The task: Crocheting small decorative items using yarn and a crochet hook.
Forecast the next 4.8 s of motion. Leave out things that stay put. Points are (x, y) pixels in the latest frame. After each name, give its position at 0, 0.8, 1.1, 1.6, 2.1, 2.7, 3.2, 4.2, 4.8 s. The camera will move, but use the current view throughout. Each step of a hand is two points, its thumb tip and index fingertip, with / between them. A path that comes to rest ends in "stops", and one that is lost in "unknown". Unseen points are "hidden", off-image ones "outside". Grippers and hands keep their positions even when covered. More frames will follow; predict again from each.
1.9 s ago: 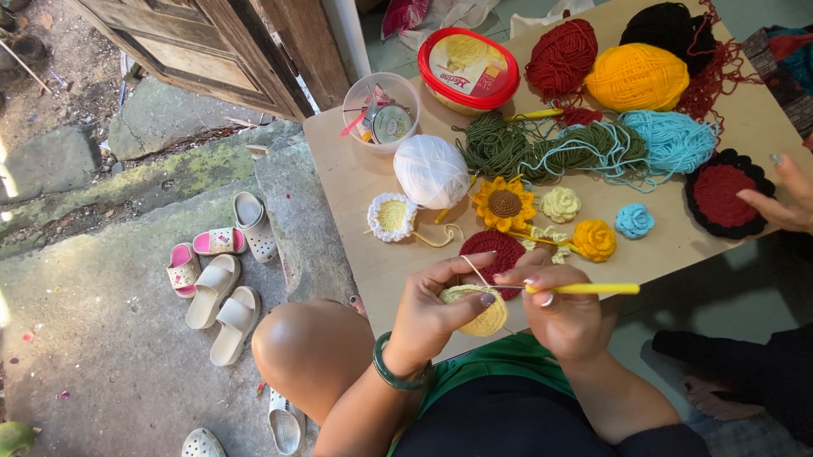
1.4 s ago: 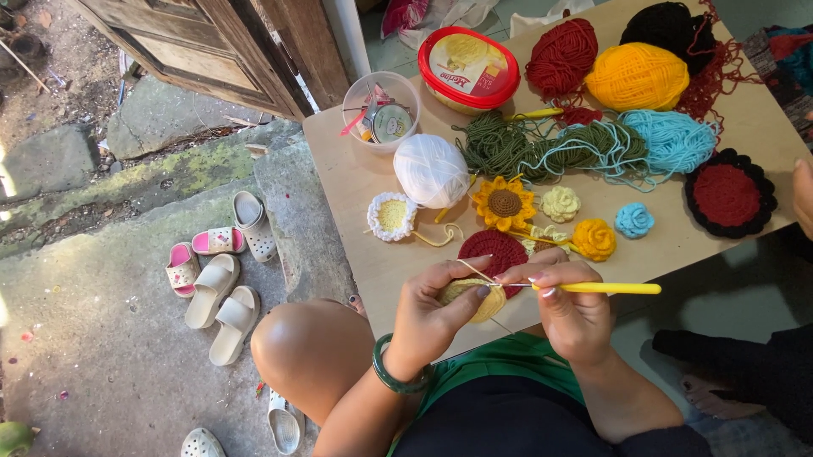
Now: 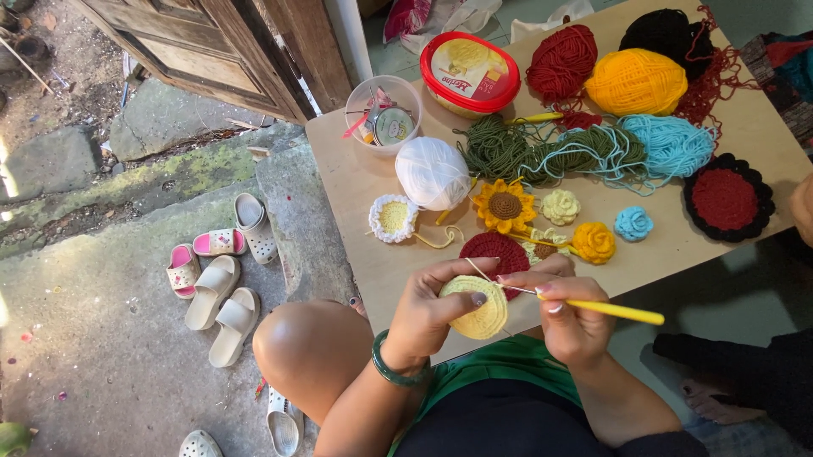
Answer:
yellow-handled crochet hook: (587, 305) (556, 348) (575, 316) (565, 276) (578, 282) (566, 330) (571, 333) (562, 346) (579, 278)
pale yellow crocheted circle: (474, 307) (488, 313) (472, 302) (481, 308) (475, 299) (471, 288) (492, 314) (490, 313) (478, 312)
left hand: (485, 298)/(488, 260) (509, 307)/(503, 265) (496, 300)/(486, 259) (502, 303)/(498, 263) (491, 292)/(493, 265) (487, 283)/(486, 271) (504, 307)/(503, 267) (506, 306)/(504, 267) (498, 306)/(495, 272)
right hand: (556, 301)/(537, 300) (523, 328)/(514, 327) (539, 308)/(527, 312) (551, 283)/(538, 280) (553, 283)/(540, 282) (522, 310)/(515, 303) (523, 316)/(514, 315) (525, 322)/(514, 326) (564, 286)/(553, 288)

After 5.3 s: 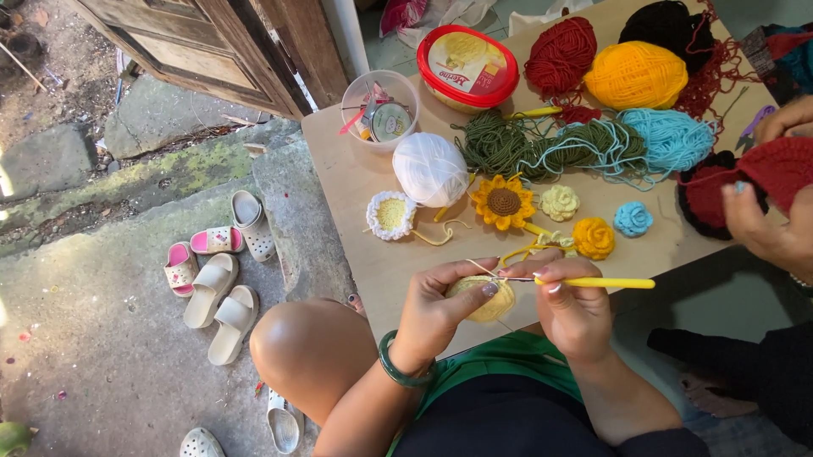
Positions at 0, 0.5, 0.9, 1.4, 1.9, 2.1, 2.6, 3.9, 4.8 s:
yellow-handled crochet hook: (579, 282) (591, 288) (573, 310) (542, 332) (591, 285) (579, 301) (580, 304) (572, 289) (560, 297)
pale yellow crocheted circle: (481, 298) (478, 294) (473, 286) (498, 295) (480, 298) (488, 301) (486, 325) (491, 291) (479, 301)
left hand: (499, 289)/(497, 266) (493, 286)/(495, 266) (490, 281)/(490, 268) (508, 289)/(496, 252) (496, 290)/(494, 256) (501, 292)/(499, 264) (499, 331)/(475, 261) (464, 297)/(499, 273) (493, 288)/(478, 251)
right hand: (553, 283)/(540, 284) (553, 286)/(542, 282) (530, 295)/(519, 290) (509, 298)/(501, 301) (570, 285)/(549, 290) (553, 292)/(534, 293) (555, 313)/(544, 309) (539, 287)/(532, 295) (530, 287)/(518, 299)

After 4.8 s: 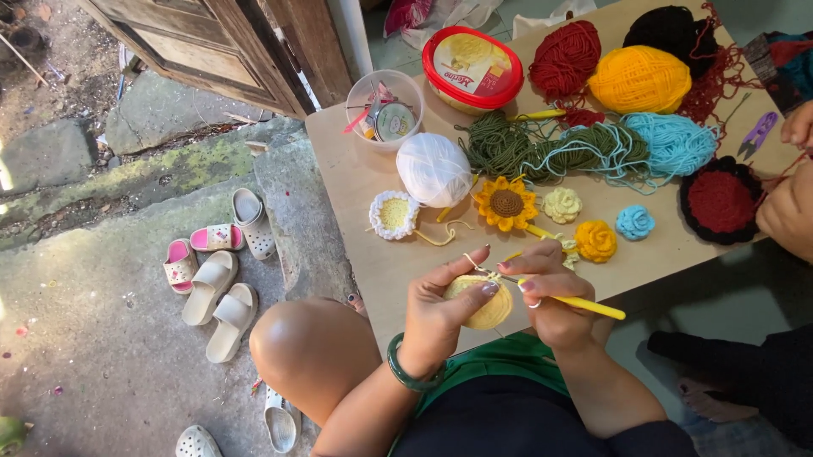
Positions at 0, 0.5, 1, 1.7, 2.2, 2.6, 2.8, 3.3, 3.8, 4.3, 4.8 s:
yellow-handled crochet hook: (561, 297) (574, 296) (578, 284) (569, 296) (581, 288) (579, 309) (561, 339) (560, 343) (584, 299) (566, 340) (583, 319)
pale yellow crocheted circle: (480, 301) (475, 302) (473, 306) (482, 302) (476, 301) (476, 296) (476, 291) (495, 310) (481, 303) (489, 317) (473, 305)
left hand: (495, 287)/(480, 251) (495, 287)/(483, 249) (493, 292)/(486, 252) (497, 292)/(489, 251) (486, 286)/(484, 251) (487, 285)/(486, 260) (491, 282)/(483, 259) (505, 309)/(495, 250) (492, 295)/(478, 242) (508, 313)/(502, 257) (493, 302)/(482, 248)
right hand: (532, 287)/(520, 298) (546, 289)/(535, 300) (556, 284)/(543, 289) (537, 289)/(521, 292) (549, 284)/(534, 282) (536, 295)/(525, 291) (521, 315)/(515, 306) (523, 322)/(515, 323) (560, 299)/(542, 301) (541, 340)/(530, 335) (556, 316)/(541, 320)

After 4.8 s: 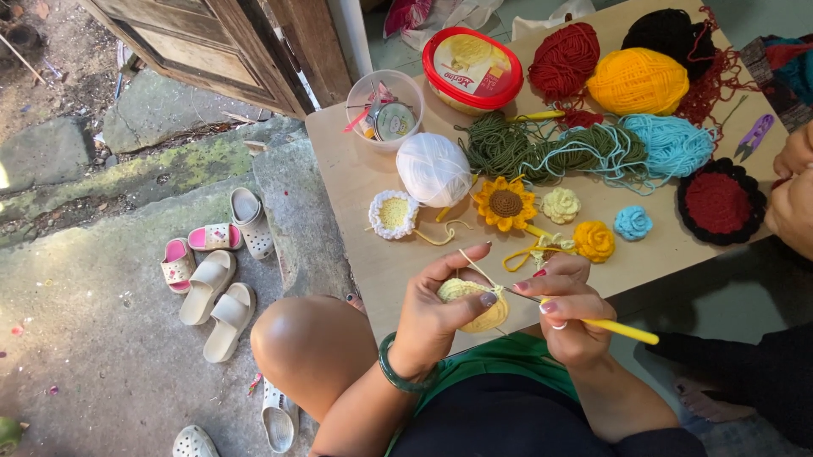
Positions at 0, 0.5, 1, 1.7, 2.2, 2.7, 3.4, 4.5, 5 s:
yellow-handled crochet hook: (583, 319) (574, 304) (588, 299) (572, 342) (559, 343) (559, 349) (567, 321) (586, 284) (578, 297)
pale yellow crocheted circle: (474, 305) (484, 309) (478, 298) (478, 294) (473, 289) (492, 314) (481, 300) (476, 310) (480, 302)
right hand: (556, 315)/(541, 320) (552, 302)/(536, 300) (558, 294)/(539, 295) (543, 320)/(534, 309) (533, 319)/(524, 309) (531, 336)/(519, 329) (535, 311)/(517, 309) (571, 289)/(559, 291) (550, 292)/(535, 291)

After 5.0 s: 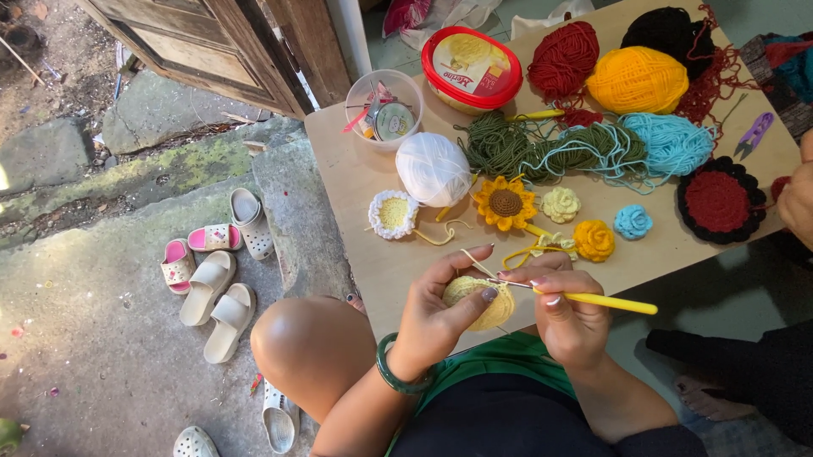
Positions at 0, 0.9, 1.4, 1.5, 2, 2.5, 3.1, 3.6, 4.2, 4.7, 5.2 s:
yellow-handled crochet hook: (578, 297) (565, 340) (566, 336) (582, 326) (574, 307) (574, 320) (589, 286) (584, 292) (593, 302) (554, 345) (593, 308)
pale yellow crocheted circle: (480, 302) (475, 291) (496, 308) (494, 308) (486, 301) (485, 304) (478, 308) (483, 299) (480, 299) (481, 288) (483, 306)
left hand: (491, 295)/(486, 248) (487, 286)/(479, 255) (508, 307)/(498, 251) (499, 305)/(491, 248) (495, 294)/(484, 247) (505, 301)/(492, 250) (497, 304)/(492, 256) (496, 294)/(493, 254) (492, 290)/(491, 260) (496, 290)/(486, 255) (492, 300)/(489, 249)
right hand: (550, 292)/(535, 291) (533, 318)/(525, 307) (529, 318)/(520, 315) (547, 316)/(531, 311) (549, 306)/(530, 303) (540, 310)/(524, 321) (572, 291)/(559, 294) (558, 289)/(543, 290) (554, 295)/(537, 295) (531, 317)/(521, 309) (569, 309)/(543, 306)

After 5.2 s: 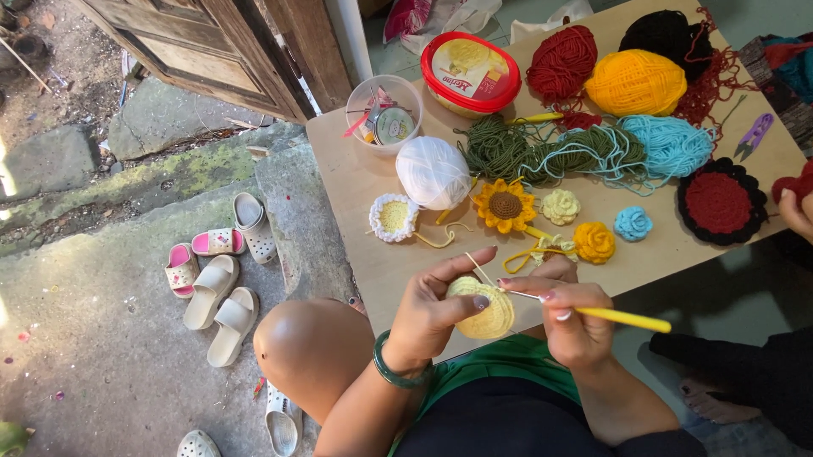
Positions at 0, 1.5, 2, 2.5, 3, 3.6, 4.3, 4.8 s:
yellow-handled crochet hook: (589, 310) (577, 281) (585, 285) (583, 295) (538, 339) (579, 281) (578, 328) (585, 304)
pale yellow crocheted circle: (481, 308) (481, 314) (482, 302) (478, 300) (476, 289) (477, 299) (488, 306) (474, 303)
left hand: (490, 303)/(487, 252) (501, 306)/(497, 264) (493, 291)/(494, 264) (486, 288)/(488, 265) (489, 286)/(482, 260) (490, 294)/(488, 265) (502, 300)/(495, 256) (495, 298)/(487, 256)
right hand: (565, 311)/(540, 308) (568, 289)/(553, 289) (560, 284)/(543, 286) (542, 288)/(529, 286) (517, 311)/(507, 308) (567, 283)/(543, 285) (542, 320)/(533, 318) (556, 301)/(541, 306)

